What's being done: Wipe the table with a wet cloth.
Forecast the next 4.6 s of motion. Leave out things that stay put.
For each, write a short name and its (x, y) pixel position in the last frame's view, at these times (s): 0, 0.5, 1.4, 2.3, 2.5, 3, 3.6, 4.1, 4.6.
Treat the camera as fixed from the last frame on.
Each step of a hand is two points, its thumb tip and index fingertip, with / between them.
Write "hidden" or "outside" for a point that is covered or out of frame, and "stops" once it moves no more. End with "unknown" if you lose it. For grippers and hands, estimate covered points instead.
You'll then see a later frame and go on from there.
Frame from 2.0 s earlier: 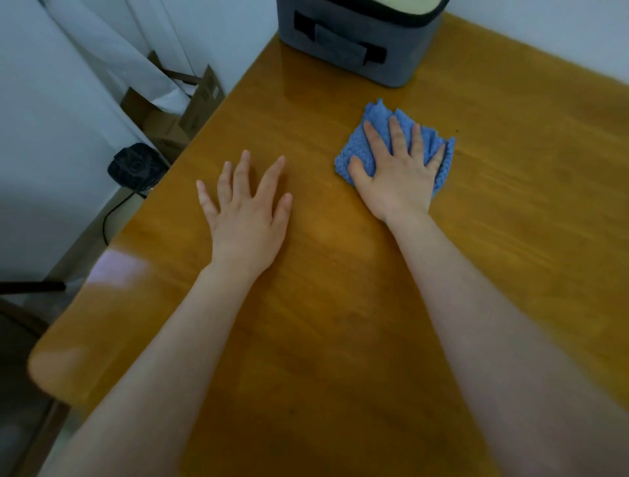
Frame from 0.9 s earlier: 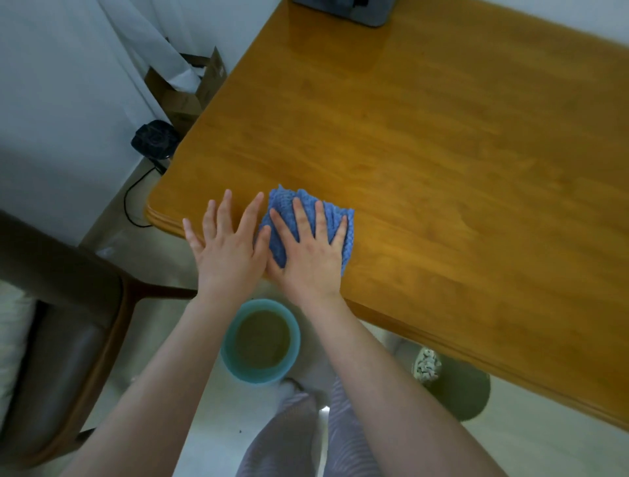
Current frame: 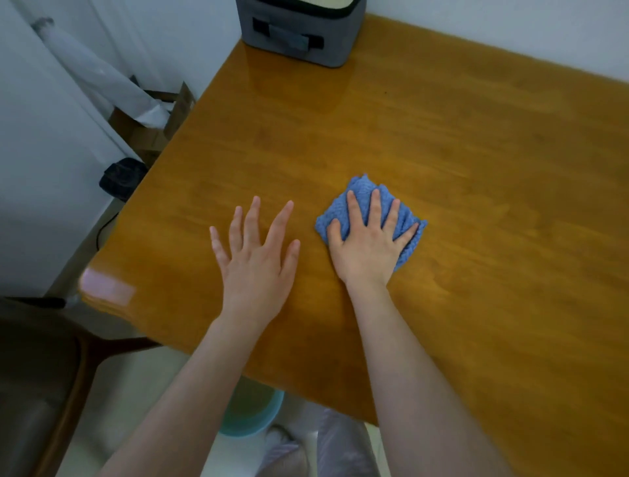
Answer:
blue cloth: (371, 222) (430, 121) (405, 58) (339, 267) (340, 322) (373, 371) (401, 282) (427, 177) (442, 85)
left hand: (295, 239)/(288, 199) (351, 138)/(343, 107) (367, 124)/(358, 97) (309, 277)/(294, 234) (320, 308)/(303, 263) (349, 330)/(333, 282) (345, 300)/(333, 258) (384, 199)/(370, 163) (411, 117)/(403, 86)
right hand: (336, 219)/(354, 190) (408, 113)/(416, 96) (387, 58)/(380, 43) (307, 279)/(302, 245) (299, 340)/(300, 299) (333, 392)/(334, 345) (364, 295)/(371, 255) (396, 182)/(402, 153) (418, 86)/(422, 66)

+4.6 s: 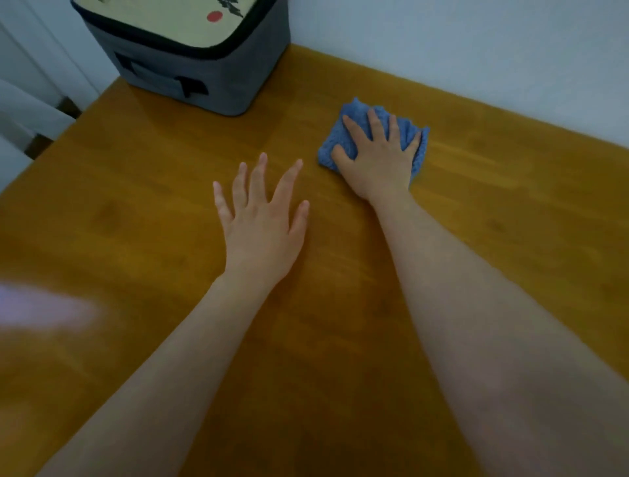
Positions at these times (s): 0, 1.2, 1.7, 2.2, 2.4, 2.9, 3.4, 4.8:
blue cloth: (374, 143) (450, 169) (380, 331) outside outside outside outside (545, 146)
left hand: (303, 199)/(294, 155) (339, 255)/(334, 206) (247, 452)/(238, 381) outside outside outside outside/(387, 475) (488, 219)/(487, 178)
right hand: (339, 145)/(350, 116) (413, 170)/(420, 142) (331, 342)/(339, 291) outside outside outside outside/(378, 453) (513, 145)/(520, 117)

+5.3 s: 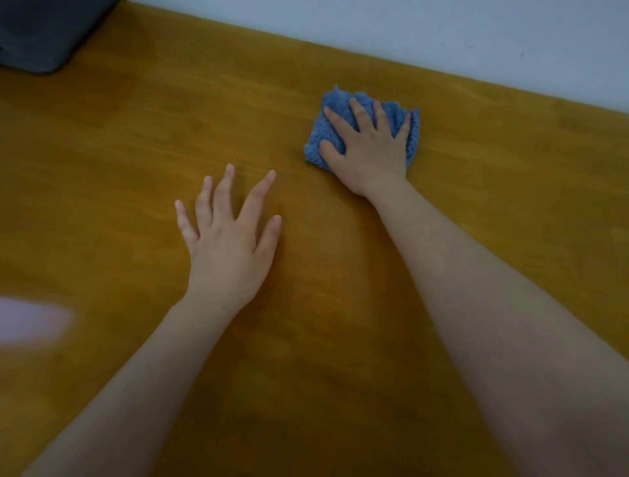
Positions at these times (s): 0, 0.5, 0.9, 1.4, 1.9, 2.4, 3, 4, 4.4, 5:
blue cloth: (363, 132) (297, 278) (211, 461) outside outside outside (368, 231) (469, 107) (437, 180) (357, 448)
left hand: (275, 214)/(267, 169) (207, 354)/(186, 306) outside/(65, 440) outside outside outside (314, 232)/(294, 191) (412, 193)/(397, 150) (377, 251)/(360, 201) outside
right hand: (321, 139)/(328, 106) (248, 306)/(252, 251) outside/(146, 439) outside outside outside/(249, 442) (318, 246)/(325, 203) (431, 109)/(441, 79) (398, 189)/(398, 150) outside/(305, 408)

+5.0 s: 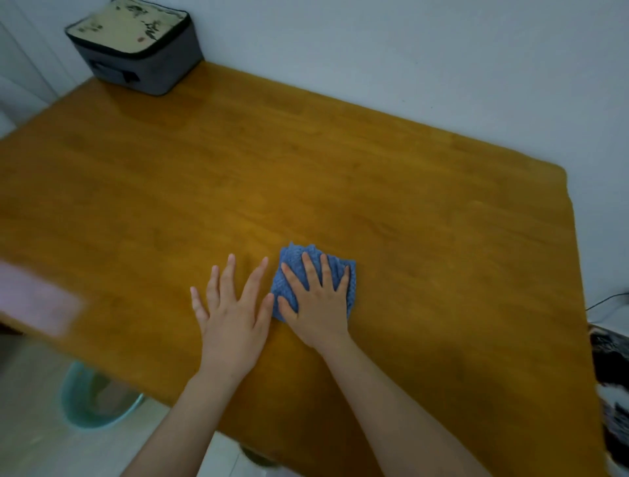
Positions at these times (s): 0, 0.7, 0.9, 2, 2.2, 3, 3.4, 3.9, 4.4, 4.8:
blue cloth: (313, 284) (288, 398) (301, 405) (389, 242) (402, 202) (426, 138) (458, 148) (451, 188) (423, 273) (393, 357)
left hand: (269, 289)/(262, 256) (231, 414)/(225, 356) (244, 414)/(238, 355) (355, 251)/(347, 223) (369, 218)/(362, 191) (415, 173)/(411, 152) (425, 184)/(422, 162) (404, 218)/(397, 192) (390, 310)/(383, 273) (371, 403)/(352, 358)
right hand: (281, 296)/(288, 266) (239, 424)/(253, 377) (252, 427)/(267, 382) (361, 247)/(369, 222) (377, 204)/(385, 183) (407, 137)/(415, 121) (438, 148)/(446, 131) (427, 189)/(432, 171) (397, 278)/(401, 250) (363, 372)/(366, 331)

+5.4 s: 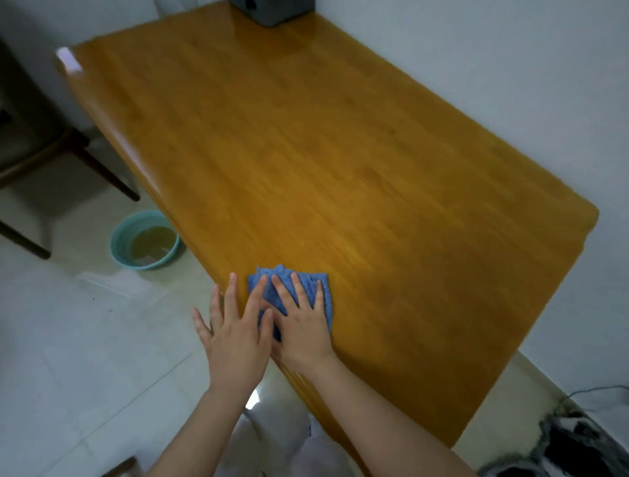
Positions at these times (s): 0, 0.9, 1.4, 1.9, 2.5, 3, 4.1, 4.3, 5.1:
blue cloth: (290, 303) (311, 352) (335, 383) (359, 414) (378, 433) (395, 421) (473, 323) (489, 303) (523, 258)
left hand: (265, 308)/(259, 280) (289, 349)/(275, 315) (308, 375)/(296, 337) (337, 395)/(315, 356) (363, 409)/(339, 370) (358, 402)/(334, 362) (444, 322)/(426, 291) (466, 303)/(447, 275) (493, 265)/(464, 245)
right hand: (260, 329)/(259, 297) (283, 385)/(277, 345) (304, 415)/(299, 370) (328, 450)/(323, 397) (350, 474)/(343, 417) (372, 450)/(360, 404) (453, 341)/(443, 307) (470, 320)/(458, 288) (510, 277)/(495, 249)

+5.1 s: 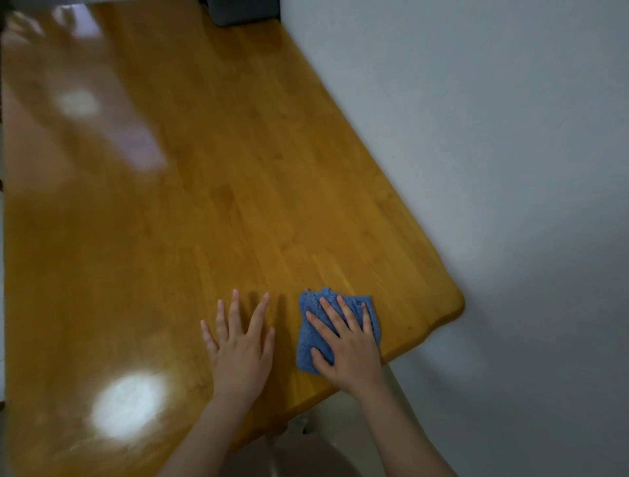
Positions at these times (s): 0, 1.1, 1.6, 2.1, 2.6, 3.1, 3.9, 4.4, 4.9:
blue cloth: (337, 329) (412, 274) (394, 237) (296, 268) (162, 322) (66, 330) (46, 271) (46, 205) (33, 145)
left hand: (271, 328)/(262, 296) (332, 293)/(320, 266) (294, 295)/(275, 271) (215, 337)/(193, 314) (58, 378)/(34, 347) outside outside outside outside
right hand: (313, 346)/(311, 310) (390, 287)/(390, 259) (372, 247)/(374, 222) (274, 285)/(275, 256) (131, 348)/(141, 311) (35, 359)/(37, 320) (12, 286)/(35, 253) (7, 215)/(43, 191) (9, 164)/(15, 132)

